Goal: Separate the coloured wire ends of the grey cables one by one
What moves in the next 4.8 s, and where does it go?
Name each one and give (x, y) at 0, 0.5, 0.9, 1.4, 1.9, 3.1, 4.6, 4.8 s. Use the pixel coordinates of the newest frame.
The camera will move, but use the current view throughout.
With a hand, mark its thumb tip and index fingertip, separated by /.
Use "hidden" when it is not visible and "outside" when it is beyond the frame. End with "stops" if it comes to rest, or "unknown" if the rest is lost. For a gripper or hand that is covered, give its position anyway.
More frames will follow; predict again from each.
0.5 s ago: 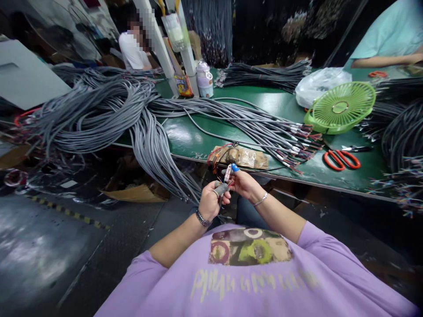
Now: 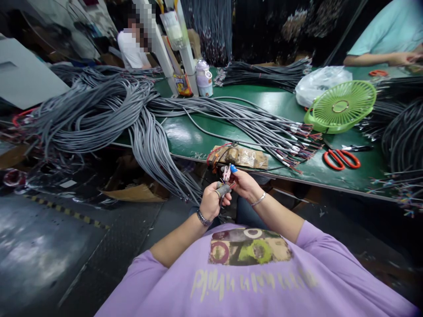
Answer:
bunch of grey cables: (222, 190) (221, 197) (222, 203) (217, 195) (219, 189) (221, 189) (217, 197) (215, 196)
left hand: (229, 185)/(227, 190) (229, 193)/(227, 198) (232, 203)/(230, 204) (224, 192)/(224, 194) (225, 185)/(224, 189) (228, 186)/(226, 190) (224, 194)/(224, 195) (221, 191)/(221, 193)
right hand: (231, 163)/(226, 171) (231, 190)/(232, 192) (227, 198)/(229, 198) (226, 189)/(230, 192) (231, 162)/(226, 172) (231, 161)/(224, 170) (226, 192)/(228, 192) (225, 193)/(227, 193)

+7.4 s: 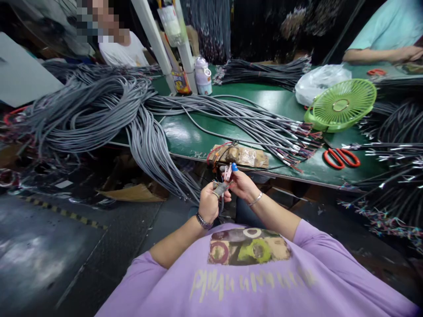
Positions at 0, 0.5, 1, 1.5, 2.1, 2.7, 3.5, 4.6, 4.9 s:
bunch of grey cables: (220, 188) (220, 194) (223, 200) (224, 202) (218, 195) (219, 188) (221, 193) (220, 189) (220, 196)
left hand: (226, 184)/(225, 189) (226, 189)/(225, 194) (233, 198)/(230, 201) (233, 200)/(231, 200) (224, 191)/(224, 194) (226, 184)/(225, 188) (228, 188)/(226, 193) (225, 185)/(224, 188) (227, 193)/(226, 196)
right hand: (233, 162)/(225, 171) (232, 174)/(227, 183) (228, 190)/(229, 192) (227, 194)/(229, 195) (230, 183)/(232, 187) (232, 166)/(230, 175) (237, 162)/(225, 174) (236, 165)/(226, 176) (228, 188)/(228, 191)

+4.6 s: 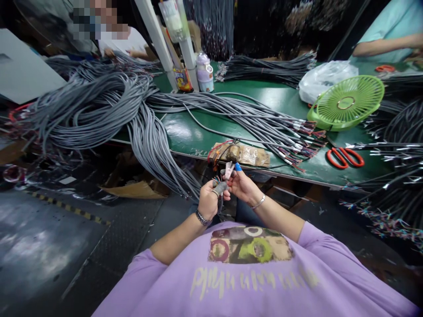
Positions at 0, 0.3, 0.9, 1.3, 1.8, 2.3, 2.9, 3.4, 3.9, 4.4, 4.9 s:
left hand: (225, 183)/(224, 187) (227, 192)/(226, 194) (228, 194)/(227, 198) (224, 187)/(222, 191) (228, 182)/(226, 186) (228, 183)/(226, 188) (226, 185)/(224, 190) (229, 183)/(226, 188) (225, 187)/(224, 191) (224, 182)/(223, 185) (225, 183)/(224, 187)
right hand: (237, 163)/(226, 174) (228, 187)/(228, 190) (225, 190)/(226, 190) (234, 172)/(228, 181) (235, 164)/(225, 174) (234, 161)/(224, 170) (231, 163)/(225, 171) (233, 160)/(224, 169) (232, 165)/(227, 171) (235, 161)/(225, 172) (235, 159)/(225, 168)

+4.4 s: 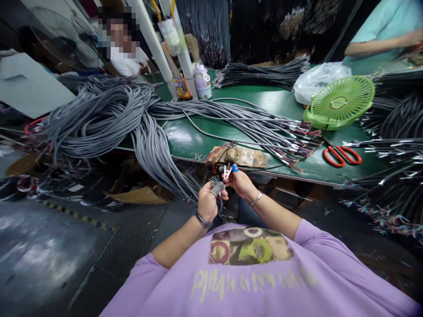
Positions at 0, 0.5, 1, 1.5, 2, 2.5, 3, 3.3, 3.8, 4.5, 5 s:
bunch of grey cables: (217, 188) (218, 189) (224, 199) (217, 189) (218, 189) (220, 190) (219, 196) (211, 199) (203, 198) stops
bunch of grey cables: hidden hidden hidden hidden hidden hidden hidden hidden (237, 131) (227, 124) (201, 145)
left hand: (223, 183)/(222, 187) (224, 184)/(223, 189) (232, 195)/(230, 199) (223, 184)/(222, 188) (224, 184)/(223, 188) (226, 185)/(224, 190) (226, 192)/(224, 196) (219, 187)/(218, 186) (209, 144)/(209, 135) (222, 127)/(217, 121) (193, 149)/(190, 146)
right hand: (233, 164)/(224, 174) (233, 162)/(224, 171) (227, 189)/(227, 189) (231, 165)/(226, 173) (227, 166)/(224, 173) (228, 166)/(226, 172) (238, 170)/(232, 177) (256, 172)/(250, 174) (266, 159)/(261, 157) (267, 159)/(264, 163) (265, 160)/(263, 164)

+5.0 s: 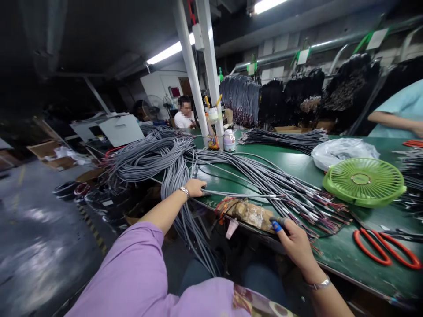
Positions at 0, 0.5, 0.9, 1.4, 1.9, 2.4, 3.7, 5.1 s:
bunch of grey cables: (215, 192) (239, 188) (248, 186) (217, 191) (208, 281) (169, 265) (211, 268) (213, 261)
left hand: (207, 193)/(206, 189) (229, 186)/(236, 177) (242, 186)/(243, 181) (217, 189)/(221, 187) (221, 283)/(223, 285) (185, 260)/(197, 270) (226, 277)/(224, 275) (220, 269)/(218, 269)
right hand: (274, 224)/(273, 229) (274, 224)/(271, 225) (276, 223)/(272, 223) (276, 221)/(273, 220) (279, 220)/(276, 217) (280, 220)/(278, 214) (215, 270)/(217, 255) (217, 255)/(217, 256)

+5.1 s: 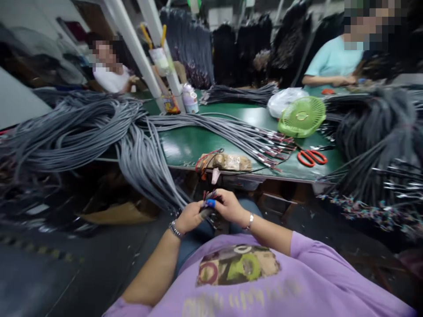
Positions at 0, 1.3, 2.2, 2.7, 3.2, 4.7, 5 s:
bunch of grey cables: (206, 207) (182, 217) (204, 214) (207, 213) (203, 208) (207, 211) (203, 209)
left hand: (212, 211)/(210, 214) (184, 210)/(193, 217) (212, 205)/(216, 204) (219, 209)/(217, 216) (211, 200)/(212, 209) (216, 207)/(215, 218) (212, 204)/(211, 213)
right hand: (208, 202)/(207, 203) (226, 211)/(220, 209) (216, 214)/(217, 216) (211, 204)/(215, 204) (214, 200)/(216, 203) (217, 191)/(219, 195) (217, 195)/(217, 200)

